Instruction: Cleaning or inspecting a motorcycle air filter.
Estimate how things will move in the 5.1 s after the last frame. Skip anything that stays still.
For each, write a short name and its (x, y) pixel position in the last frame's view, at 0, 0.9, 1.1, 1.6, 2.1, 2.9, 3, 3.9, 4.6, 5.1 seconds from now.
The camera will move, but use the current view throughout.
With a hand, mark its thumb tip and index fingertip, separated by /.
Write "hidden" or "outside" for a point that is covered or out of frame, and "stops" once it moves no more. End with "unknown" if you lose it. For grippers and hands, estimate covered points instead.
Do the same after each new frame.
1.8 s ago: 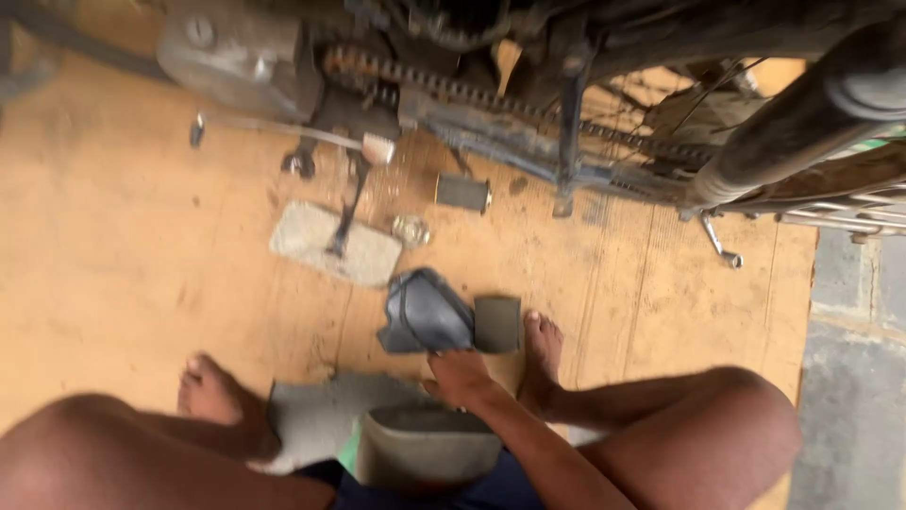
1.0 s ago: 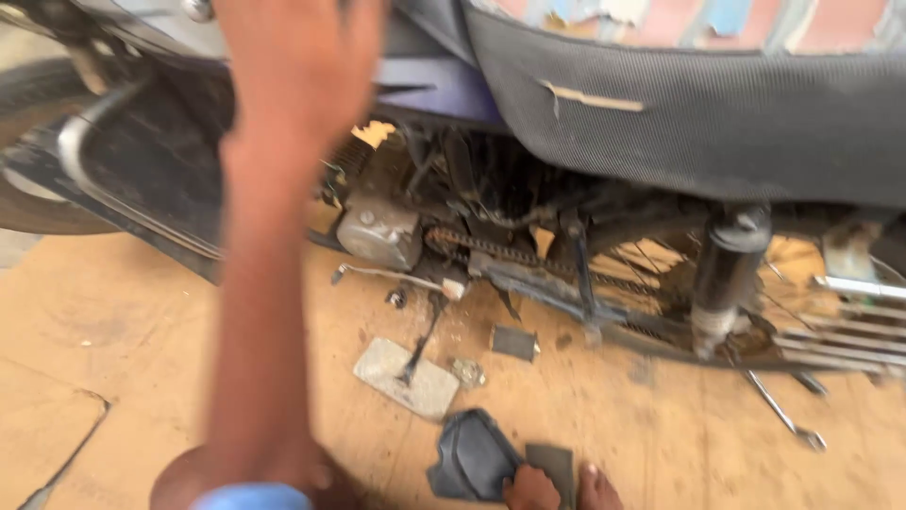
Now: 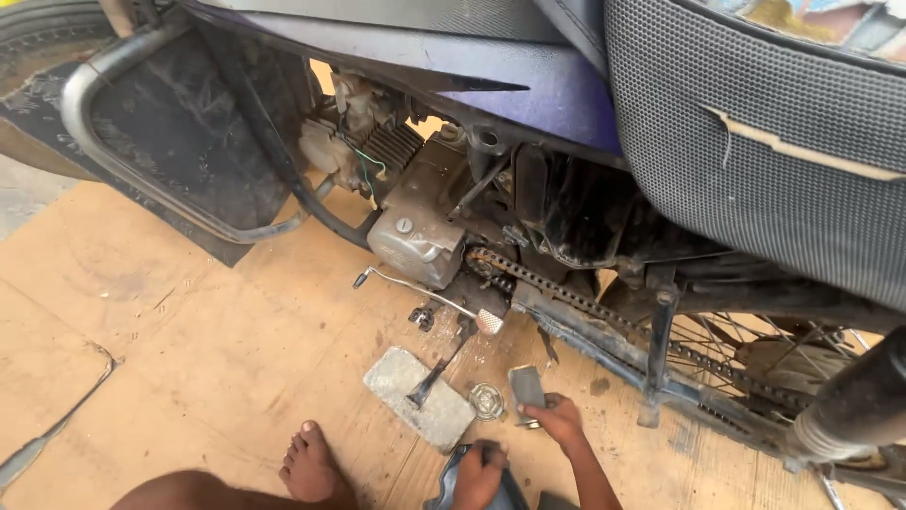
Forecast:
cylindrical mesh air filter with yellow rims: (527, 392) (455, 506) outside outside outside outside outside outside outside outside
grey foam sleeve with yellow lining: (556, 501) outside outside outside outside outside outside hidden outside outside
left hand: (505, 449)/(495, 446) (476, 425)/(479, 406) (462, 423)/(481, 414) (437, 412)/(474, 410) (423, 408)/(483, 382) (518, 413)/(528, 415) (545, 431)/(550, 432) (582, 461)/(595, 484) (537, 418)/(582, 444) (543, 418)/(587, 436)
right hand: (528, 417)/(542, 403) outside outside outside outside outside outside outside outside outside

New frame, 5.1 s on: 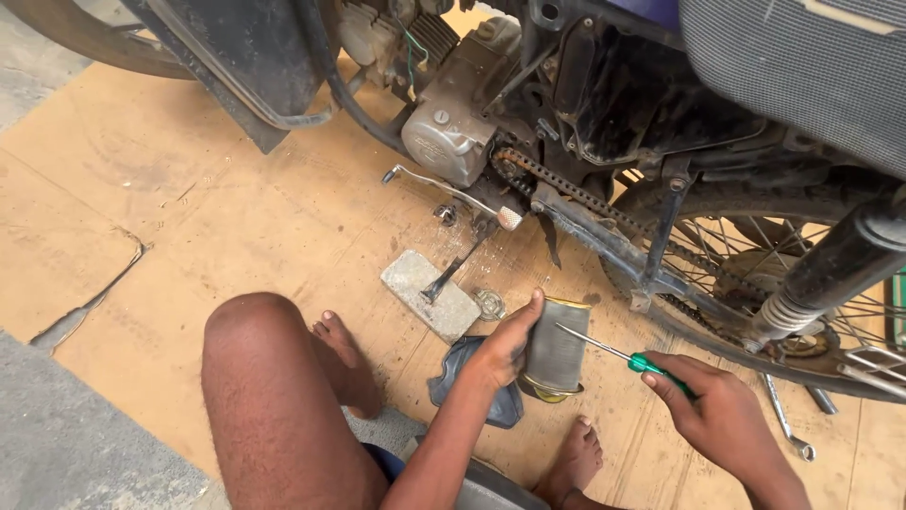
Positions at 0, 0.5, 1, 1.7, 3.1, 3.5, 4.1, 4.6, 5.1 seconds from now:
cylindrical mesh air filter with yellow rims: (556, 347) (550, 351) (584, 324) (568, 297) (554, 311) (562, 325) (552, 311) (553, 318) (557, 320)
green-handled screwdriver: (634, 361) (595, 393) (669, 335) (639, 337) (644, 344) (636, 327) (627, 345) (622, 374) (631, 368)
left hand: (533, 289)/(568, 311) (525, 292)/(574, 312) (576, 262)/(598, 273) (562, 237)/(584, 239) (567, 254)/(554, 258) (551, 248)/(563, 277) (545, 236)/(561, 269) (561, 255)/(572, 281) (572, 260)/(574, 284)
right hand: (648, 375)/(645, 356) (628, 388)/(612, 372) (674, 358)/(666, 324) (649, 363)/(644, 360) (657, 366)/(654, 346) (644, 349)/(644, 330) (632, 375)/(629, 342) (649, 376)/(647, 347) (654, 374)/(651, 348)

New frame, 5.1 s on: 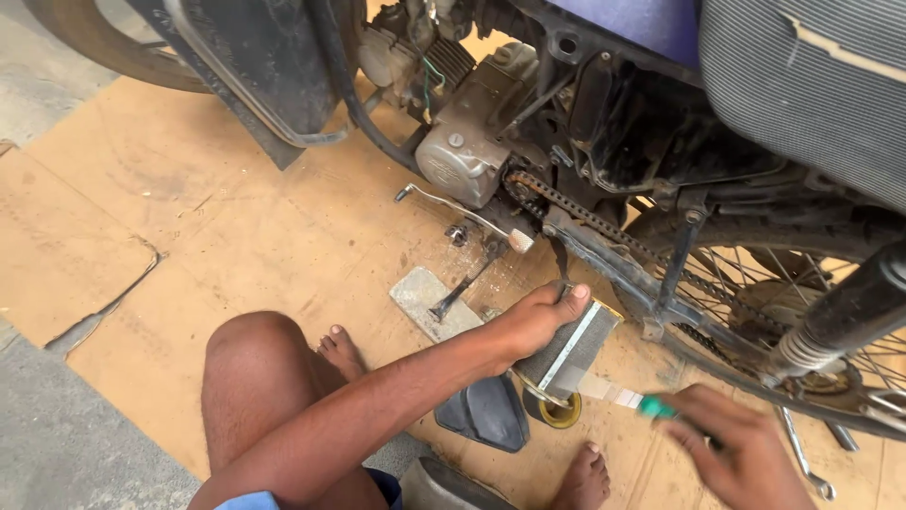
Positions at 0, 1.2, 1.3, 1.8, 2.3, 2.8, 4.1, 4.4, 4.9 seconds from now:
cylindrical mesh air filter with yellow rims: (569, 348) (559, 332) (559, 321) (540, 284) (560, 282) (579, 295) (589, 340) (579, 325) (583, 334)
green-handled screwdriver: (646, 404) (632, 404) (668, 373) (620, 405) (611, 411) (618, 409) (601, 436) (619, 436) (622, 447)
left hand: (586, 288)/(588, 311) (569, 272)/(574, 292) (562, 265)/(568, 287) (525, 242)/(529, 224) (560, 279)/(550, 222) (577, 292)/(575, 229) (587, 317)/(619, 281) (580, 302)/(612, 279) (582, 302)/(611, 293)
right hand: (670, 411)/(668, 383) (665, 415)/(665, 386) (674, 404)/(677, 378) (634, 424)/(631, 399) (624, 437)/(620, 398) (629, 431)/(624, 392) (627, 461)/(613, 430) (641, 462)/(625, 424) (643, 473)/(630, 430)

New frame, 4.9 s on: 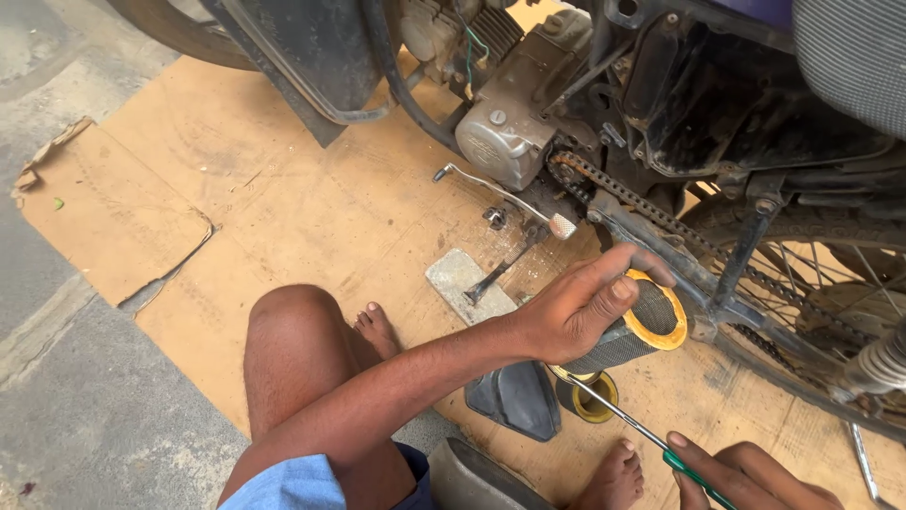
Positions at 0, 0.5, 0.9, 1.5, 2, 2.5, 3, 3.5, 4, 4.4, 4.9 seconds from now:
cylindrical mesh air filter with yellow rims: (626, 326) (623, 323) (625, 331) (623, 329) (621, 322) (602, 327) (607, 331) (604, 324) (602, 319) (600, 314) (594, 306)
left hand: (628, 290)/(662, 281) (628, 283)/(659, 270) (644, 294)/(665, 280) (644, 292)/(661, 279) (629, 265)/(652, 268) (623, 258)/(652, 276) (629, 278)/(649, 282) (628, 271)/(643, 275) (626, 264)/(637, 269) (619, 256)/(633, 262) (604, 235)/(623, 246)
right hand: (682, 476)/(670, 430) (681, 472)/(666, 429) (678, 480)/(661, 436) (674, 473)/(662, 431) (676, 465)/(665, 425) (698, 468)/(686, 433) (692, 461)/(680, 421) (687, 469)/(674, 428) (678, 465)/(672, 426) (663, 470)/(666, 425) (657, 470)/(666, 419)

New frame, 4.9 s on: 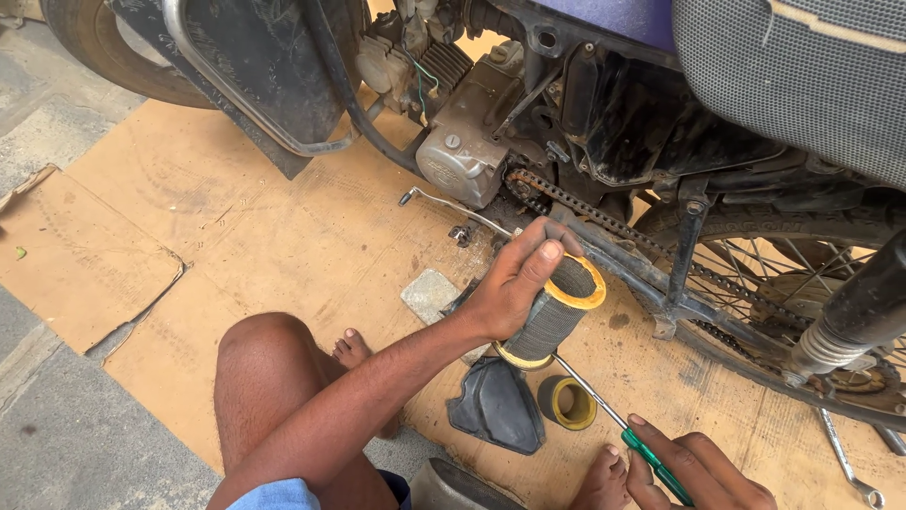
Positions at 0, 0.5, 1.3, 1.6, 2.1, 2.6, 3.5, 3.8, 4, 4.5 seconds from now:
cylindrical mesh air filter with yellow rims: (552, 312) (559, 314) (625, 366) (631, 365) (599, 297) (595, 308) (598, 323) (598, 330) (594, 321) (591, 327)
green-handled screwdriver: (626, 431) (671, 388) (667, 393) (696, 392) (664, 386) (648, 386) (663, 386) stops
left hand: (552, 246)/(575, 255) (563, 298)/(576, 255) (628, 400)/(652, 317) (628, 395)/(607, 325) (600, 334)/(578, 265) (591, 353)/(576, 282) (583, 385)/(596, 374) (582, 393)/(591, 382) (581, 381)/(591, 375) (572, 377)/(587, 374)
right hand: (632, 466)/(636, 416) (683, 408)/(670, 381) (650, 408)/(637, 413) (675, 400)/(669, 405) (665, 402)/(656, 395) (643, 401)/(645, 393) (659, 402)/(659, 389) stops

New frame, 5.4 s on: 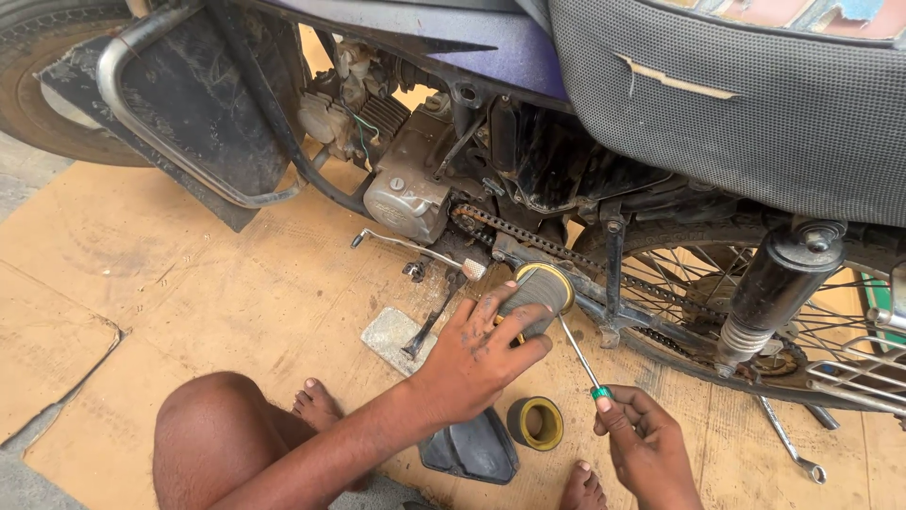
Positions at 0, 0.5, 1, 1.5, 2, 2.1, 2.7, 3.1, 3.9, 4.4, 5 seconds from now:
cylindrical mesh air filter with yellow rims: (532, 302) (532, 313) (540, 345) (535, 349) (545, 344) (543, 342) (531, 338) (525, 336) (520, 337) (517, 340) (522, 351)
left hand: (509, 357)/(540, 341) (515, 374)/(535, 315) (526, 409)/(549, 338) (524, 405)/(549, 336) (507, 392)/(541, 390) (508, 392)/(537, 391) (519, 401)/(525, 397) (517, 392)/(525, 386) (506, 390)/(536, 323) (505, 393)/(530, 322) (503, 398)/(543, 347)
right hand: (606, 402)/(599, 397) (610, 397)/(597, 394) (602, 400)/(599, 393) (590, 407)/(595, 398) (592, 407)/(598, 397) (593, 406)/(599, 396) (589, 409)/(593, 400) (586, 410)/(589, 403) (586, 402)/(586, 403) (582, 407)/(583, 402) (580, 408)/(583, 400)

